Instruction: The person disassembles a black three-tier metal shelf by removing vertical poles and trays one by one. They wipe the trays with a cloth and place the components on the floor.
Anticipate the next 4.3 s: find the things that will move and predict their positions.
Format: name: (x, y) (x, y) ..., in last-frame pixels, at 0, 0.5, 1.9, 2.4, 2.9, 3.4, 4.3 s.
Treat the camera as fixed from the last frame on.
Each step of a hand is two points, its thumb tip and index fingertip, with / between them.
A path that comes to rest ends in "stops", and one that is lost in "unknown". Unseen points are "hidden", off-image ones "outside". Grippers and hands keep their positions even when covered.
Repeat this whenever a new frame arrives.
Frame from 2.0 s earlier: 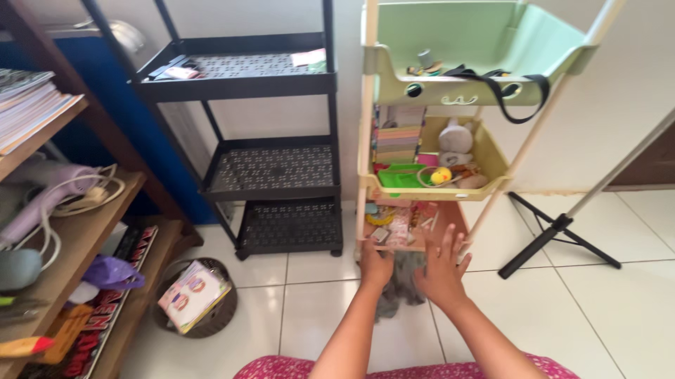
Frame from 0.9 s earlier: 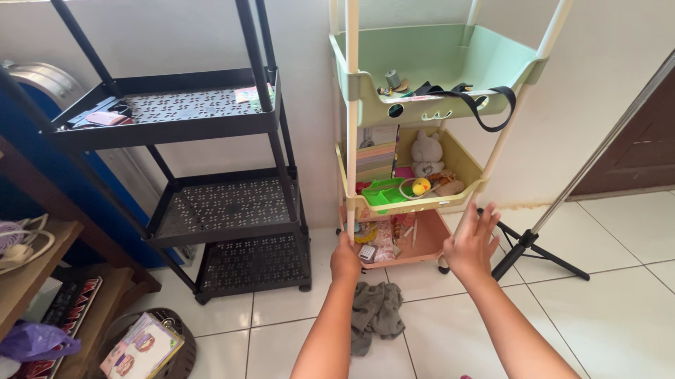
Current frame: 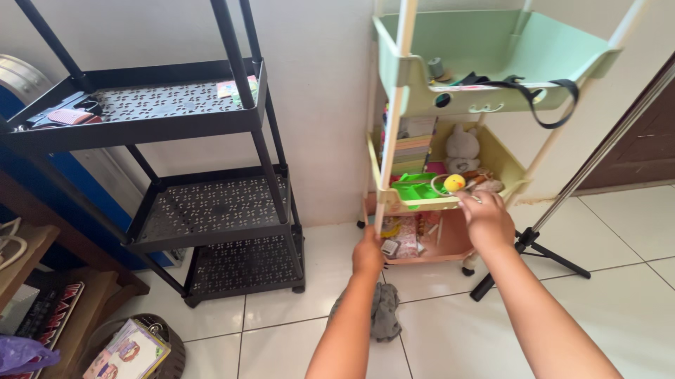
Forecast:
black tiered shelf rack: (190, 174) (190, 174) (258, 172) (252, 172) (275, 179) stops
small white and pink card: (232, 87) (232, 87) (232, 87) (232, 87) (232, 87) (277, 96) (290, 98)
left hand: (377, 236)/(377, 230) (332, 247)/(336, 236) (257, 253)/(269, 238) (250, 260)/(254, 239) (119, 115)/(115, 97) (167, 103)/(147, 97) (156, 115)/(148, 103)
right hand: (462, 205)/(458, 197) (404, 226)/(420, 193) (324, 226)/(328, 221) (306, 237)/(321, 206) (262, 108)/(231, 76) (301, 103)/(299, 92) (292, 107)/(308, 87)

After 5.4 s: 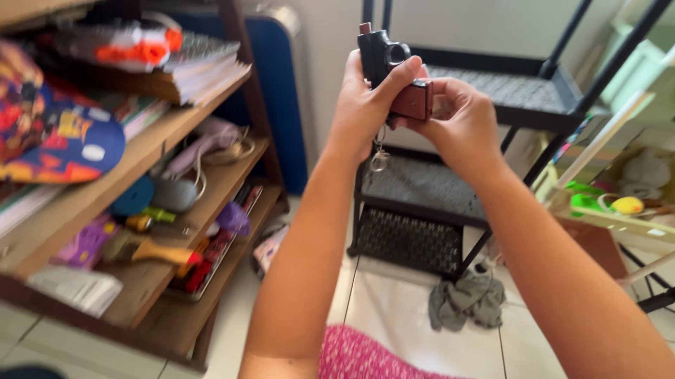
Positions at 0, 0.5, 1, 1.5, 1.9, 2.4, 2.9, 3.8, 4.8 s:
gray cloth: (467, 302) (467, 302) (467, 302) (467, 302) (467, 302) (474, 289) (452, 289) (489, 273) (488, 284)
small toy pistol keychain: (392, 79) (280, 191) (261, 216) (275, 225) (299, 227) (305, 229) stops
small white and pink card: (430, 97) (313, 203) (304, 209) (296, 214) (291, 218) stops
round dark basket with papers: (269, 253) (269, 253) (269, 253) (269, 253) (269, 253) (269, 253) (269, 253) (269, 253) (313, 239)
left hand: (414, 64)/(393, 55) (283, 180)/(267, 175) (272, 223)/(261, 213) (279, 234)/(272, 222) (297, 234)/(293, 222) (395, 257)/(396, 242) (421, 295)/(420, 273) (456, 302)/(433, 267) (340, 273)/(321, 257)
right hand: (400, 121)/(413, 93) (305, 215)/(317, 193) (308, 221)/(307, 211) (314, 225)/(311, 222) (334, 239)/(333, 236) (434, 287)/(433, 276) (455, 291)/(456, 285) (497, 264)/(501, 252) (472, 311)/(477, 290)

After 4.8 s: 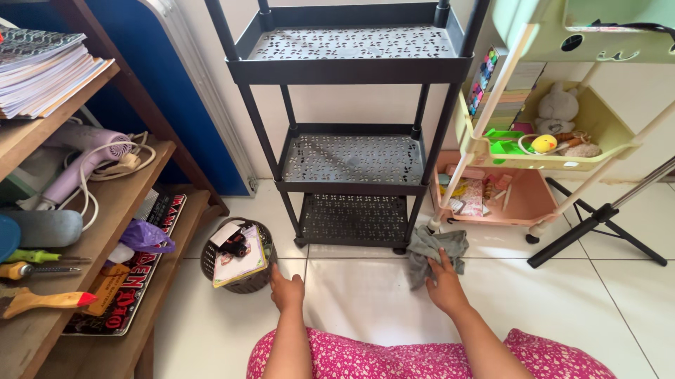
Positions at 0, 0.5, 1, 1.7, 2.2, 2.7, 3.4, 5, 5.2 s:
black tiered shelf rack: (351, 124) (351, 124) (353, 122) (357, 102) (357, 102) (352, 97) (352, 103) (410, 75) (356, 57)
gray cloth: (432, 253) (435, 255) (462, 261) stops
left hand: (295, 276)/(272, 264) (312, 270)/(315, 262) (411, 188)/(411, 175) (425, 165)/(424, 159) (485, 10)/outside (491, 18)/(470, 10) (484, 16)/(467, 12) outside unknown
right hand: (428, 280)/(428, 258) (428, 287)/(431, 265) (427, 198)/(428, 182) (441, 168)/(452, 152) (474, 32)/(456, 33) (458, 37)/(452, 40) (485, 28)/(450, 40) outside outside

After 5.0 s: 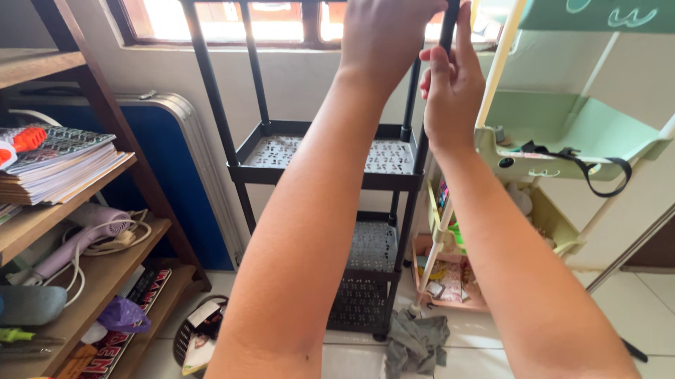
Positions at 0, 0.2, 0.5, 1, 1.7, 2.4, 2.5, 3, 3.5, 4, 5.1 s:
black tiered shelf rack: (364, 189) (325, 177) (315, 175) (345, 182) (338, 188) (337, 182) (337, 181) (332, 187) (325, 196) (323, 189) (326, 188)
right hand: (434, 50)/(465, 7) (437, 55)/(465, 14) (438, 47)/(465, 3) (434, 35)/outside (247, 179)/(255, 163) (246, 171)/(255, 169) (247, 173)/(255, 170) (251, 177)/(261, 154) (428, 141)/(460, 122) (440, 89)/(435, 123) (422, 104)/(428, 125)

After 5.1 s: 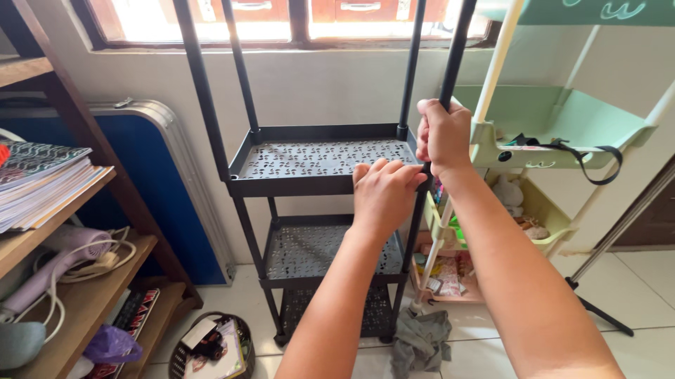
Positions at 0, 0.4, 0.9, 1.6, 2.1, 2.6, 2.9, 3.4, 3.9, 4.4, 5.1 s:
black tiered shelf rack: (329, 195) (324, 196) (327, 194) (327, 196) (321, 195) (324, 194) (326, 196) (350, 231) (336, 262) (336, 248) (337, 252)
left hand: (424, 177)/(418, 174) (413, 180)/(412, 181) (418, 179)/(414, 182) (422, 180)/(417, 176) (430, 178)/(416, 167) (433, 187)/(419, 177) (428, 204)/(416, 189) (363, 240)/(363, 226) (457, 209)/(447, 167) (504, 135)/(482, 158) (467, 114)/(459, 152)
right hand: (424, 101)/(432, 122) (426, 122)/(431, 121) (425, 101)/(425, 137) (440, 92)/(438, 129) (464, 98)/(428, 114) (421, 113)/(418, 109) (426, 109)/(414, 108) (449, 144)/(437, 136) (433, 193)/(428, 165) (415, 235)/(417, 192) (402, 241)/(400, 195)

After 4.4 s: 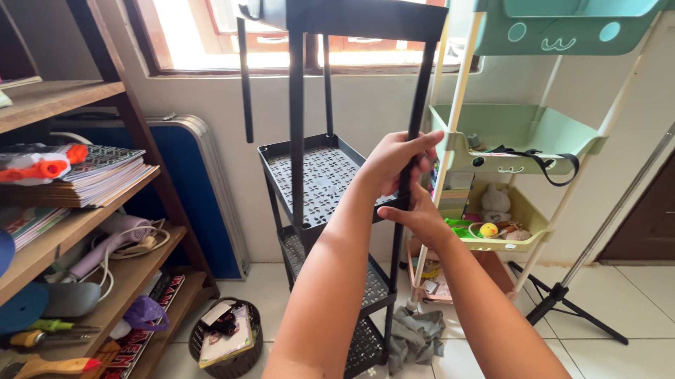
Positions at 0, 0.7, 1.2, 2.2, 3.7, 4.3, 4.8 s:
left hand: (436, 133)/(427, 152) (415, 120)/(414, 149) (419, 128)/(410, 164) (399, 133)/(406, 154) (400, 129)/(410, 146) (407, 143)/(409, 158) (395, 128)/(400, 159)
right hand: (383, 212)/(389, 183) (371, 213)/(373, 181) (375, 216)/(380, 192) (349, 218)/(368, 194) (360, 219)/(371, 185) (350, 222)/(364, 190) (353, 218)/(368, 181)

